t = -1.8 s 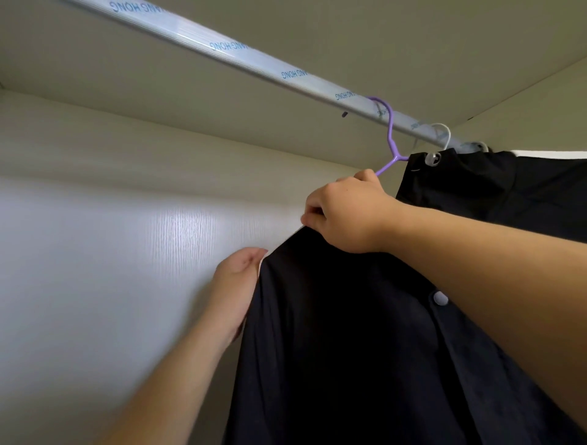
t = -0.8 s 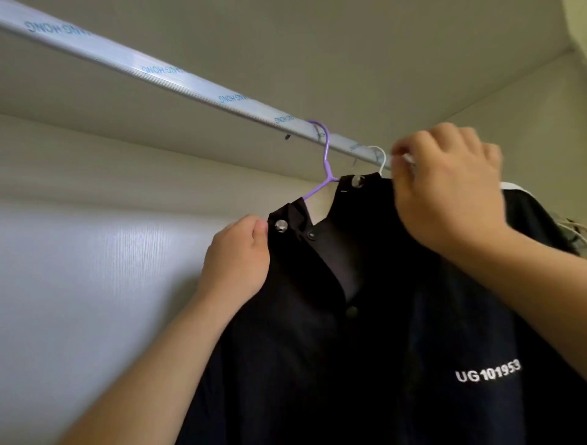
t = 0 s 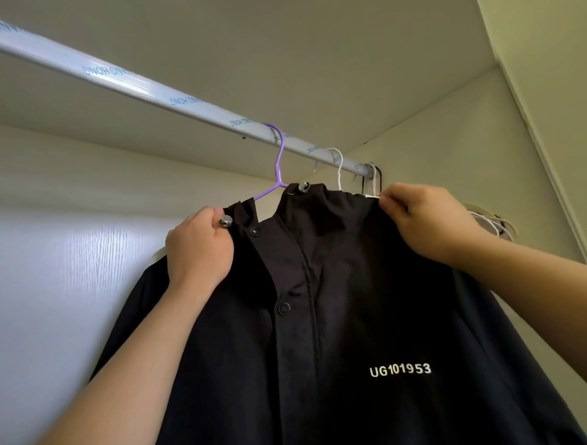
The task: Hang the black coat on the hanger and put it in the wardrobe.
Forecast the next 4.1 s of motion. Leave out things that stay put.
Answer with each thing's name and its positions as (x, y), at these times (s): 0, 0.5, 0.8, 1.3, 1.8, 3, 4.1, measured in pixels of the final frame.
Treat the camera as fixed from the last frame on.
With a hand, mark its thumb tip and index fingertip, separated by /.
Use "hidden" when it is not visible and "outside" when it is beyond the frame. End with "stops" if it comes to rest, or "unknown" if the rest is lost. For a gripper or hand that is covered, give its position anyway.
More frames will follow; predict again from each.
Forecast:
black coat: (312, 330) (304, 331) (312, 333) (314, 328) (310, 315) (313, 325) (308, 331)
left hand: (208, 220)/(216, 232) (205, 219)/(212, 235) (208, 223)/(219, 230) (212, 218)/(215, 233) (260, 195)/(258, 215) (209, 180)/(212, 183) (220, 173)/(228, 211)
right hand: (381, 198)/(381, 208) (381, 197)/(384, 216) (394, 189)/(403, 219) (343, 173)/(345, 184) (305, 183)/(302, 199) (364, 151)/(365, 155) (353, 164)/(374, 192)

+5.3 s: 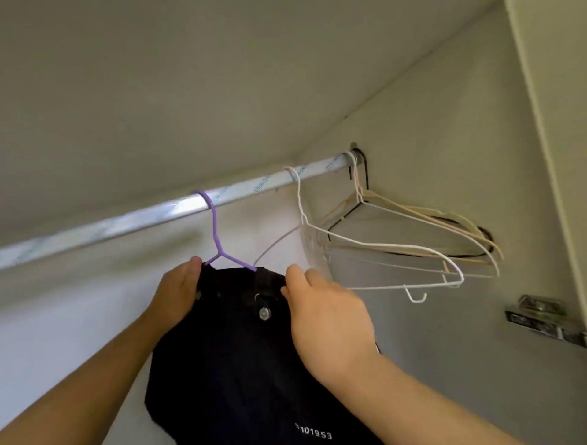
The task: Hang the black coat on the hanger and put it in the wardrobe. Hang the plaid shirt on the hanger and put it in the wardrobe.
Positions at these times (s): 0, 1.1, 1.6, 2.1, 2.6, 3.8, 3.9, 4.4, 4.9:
black coat: (243, 372) (305, 250) (143, 314) outside hidden outside outside outside hidden
purple hanger: (221, 252) (221, 235) (150, 255) (3, 299) outside outside outside hidden hidden
white wire hanger: (335, 246) (335, 246) (335, 246) (335, 246) (335, 246) (335, 246) (322, 266) (334, 244) (452, 294)
left hand: (195, 263)/(200, 283) (236, 235)/(226, 244) (159, 268)/(163, 266) (10, 319)/(20, 319) outside (294, 238)/(300, 248) (302, 222)/(311, 239) (299, 199)/(326, 206) (525, 254)/(537, 262)
right hand: (302, 321)/(302, 302) (350, 291)/(360, 298) (218, 383)/(238, 390) outside outside (346, 336)/(354, 323) (383, 308)/(396, 292) (400, 253)/(384, 248) outside

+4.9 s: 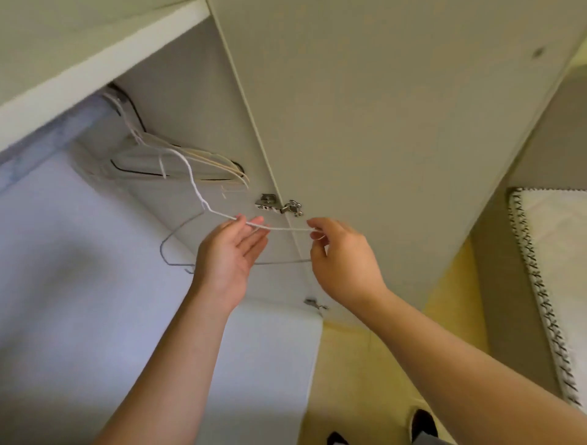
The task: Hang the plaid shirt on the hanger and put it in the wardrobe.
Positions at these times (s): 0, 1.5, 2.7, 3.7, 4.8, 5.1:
white wire hanger: (225, 229) outside outside outside hidden hidden
left hand: (245, 219)/(251, 216) outside outside outside outside outside
right hand: (322, 242)/(309, 223) outside outside outside unknown

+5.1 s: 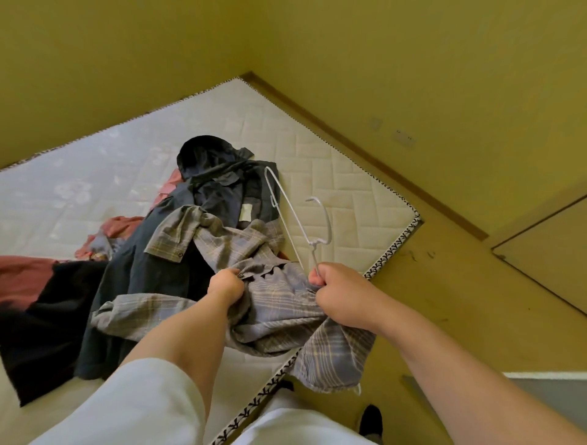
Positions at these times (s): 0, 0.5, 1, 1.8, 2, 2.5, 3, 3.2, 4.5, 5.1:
white wire hanger: (307, 252) (326, 243) (282, 199) (325, 153) (345, 164) (302, 168) (239, 232) (230, 245) (423, 254) outside
gray plaid shirt: (266, 294) (256, 298) (242, 251) (285, 290) (287, 282) (269, 286) (241, 306) (237, 310) (292, 252) (392, 278)
left hand: (234, 280)/(237, 272) (242, 198)/(231, 218) (251, 74)/(264, 121) (284, 207)/(292, 190) (292, 202)/(296, 194) (252, 202)/(240, 219) (115, 231)/(120, 240) (88, 214)/(106, 240) (458, 218)/(416, 211) outside
right hand: (327, 293)/(319, 289) (309, 286)/(326, 272) (259, 245)/(269, 226) (316, 204)/(330, 186) (315, 209)/(352, 191) (307, 205)/(319, 194) (262, 214)/(274, 245) (247, 226)/(268, 251) (435, 238)/(423, 264) (506, 329)/(524, 285)

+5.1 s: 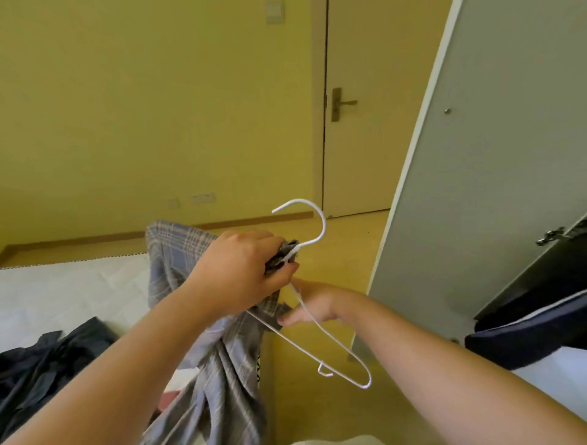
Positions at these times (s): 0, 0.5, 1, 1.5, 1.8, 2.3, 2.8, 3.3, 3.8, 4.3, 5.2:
white wire hanger: (289, 303) (324, 273) (386, 280) (493, 350) outside outside outside hidden hidden hidden hidden
gray plaid shirt: (216, 349) (292, 323) (377, 295) (463, 349) (528, 404) outside outside outside outside outside outside
left hand: (294, 262)/(270, 266) (336, 241)/(330, 230) (397, 259)/(390, 254) (525, 344)/(521, 340) outside outside outside unknown
right hand: (277, 325)/(277, 278) (335, 273)/(336, 285) (391, 249)/(388, 249) outside outside outside outside outside unknown

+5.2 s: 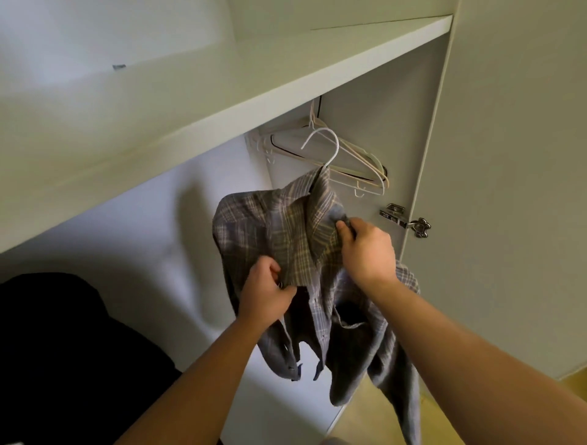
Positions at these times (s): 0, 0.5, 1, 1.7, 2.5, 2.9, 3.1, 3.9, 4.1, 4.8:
white wire hanger: (321, 174) (280, 188) (261, 179) (244, 178) stops
gray plaid shirt: (312, 280) (305, 268) (284, 254) (278, 238) (266, 241) (264, 244) stops
left hand: (291, 288)/(281, 276) (253, 194)/(252, 205) (251, 163)/(239, 169) (226, 178)/(221, 164) (221, 184)/(220, 176) (212, 172)/(212, 182) (208, 170)/(215, 181) (213, 212)/(207, 208) (208, 214)/(202, 214) (205, 188)/(203, 189)
right hand: (341, 220)/(344, 237) (321, 214)/(327, 228) (296, 172)/(302, 183) (279, 171)/(285, 178) (270, 170)/(267, 157) (260, 163)/(272, 169) (264, 158)/(271, 163) (284, 189)/(292, 177) (293, 202)/(296, 197) (293, 190)/(287, 202)

